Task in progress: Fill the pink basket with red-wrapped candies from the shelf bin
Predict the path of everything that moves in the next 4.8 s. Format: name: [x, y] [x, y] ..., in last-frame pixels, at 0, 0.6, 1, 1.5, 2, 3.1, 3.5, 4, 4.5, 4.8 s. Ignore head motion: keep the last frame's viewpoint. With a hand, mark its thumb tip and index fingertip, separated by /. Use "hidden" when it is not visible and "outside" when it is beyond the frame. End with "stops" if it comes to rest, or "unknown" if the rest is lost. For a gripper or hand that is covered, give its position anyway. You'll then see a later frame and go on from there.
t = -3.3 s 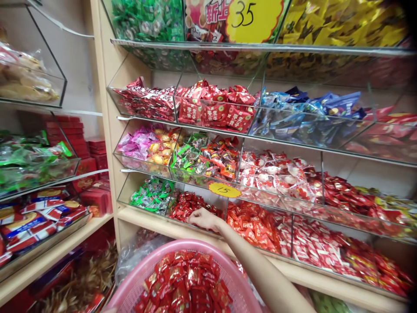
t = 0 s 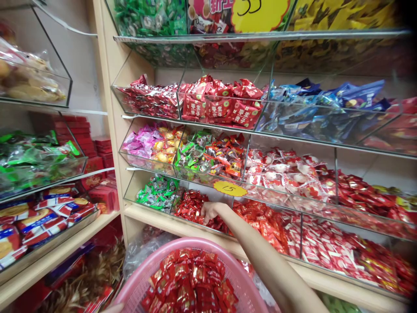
handful of red-wrapped candies: hidden [203, 213] [195, 249] hidden hidden hidden hidden hidden hidden hidden
right hand: [206, 227]/[203, 220] [201, 219]/[201, 217] [197, 259]/[193, 251] outside outside outside outside outside outside outside

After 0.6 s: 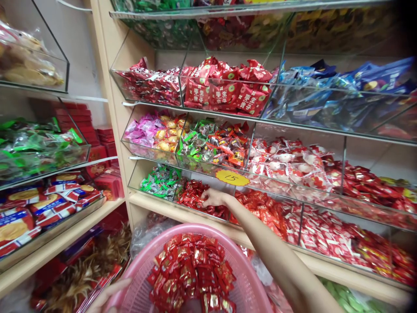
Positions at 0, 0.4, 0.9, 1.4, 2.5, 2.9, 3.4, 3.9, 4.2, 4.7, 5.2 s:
handful of red-wrapped candies: [204, 202] [197, 234] hidden hidden hidden hidden hidden hidden hidden hidden hidden
right hand: [203, 207]/[202, 205] [198, 243]/[194, 235] outside/[193, 307] outside/[196, 305] outside [196, 309]/[198, 295] [192, 312]/[194, 297] outside/[192, 296] outside/[193, 305] outside/[195, 303] outside/[192, 293]

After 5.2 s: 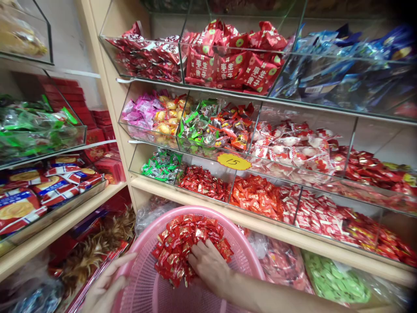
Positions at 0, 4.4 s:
right hand: [189, 283]/[192, 263] [201, 190]/[201, 185]

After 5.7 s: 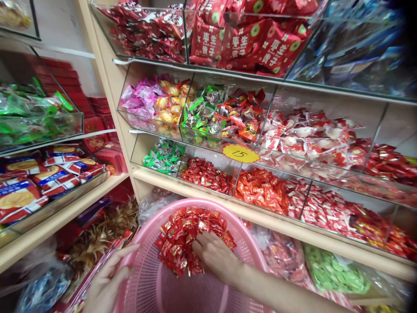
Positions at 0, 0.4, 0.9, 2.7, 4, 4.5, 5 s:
right hand: [199, 254]/[197, 253] [198, 263]/[199, 252] [199, 263]/[202, 248] unknown

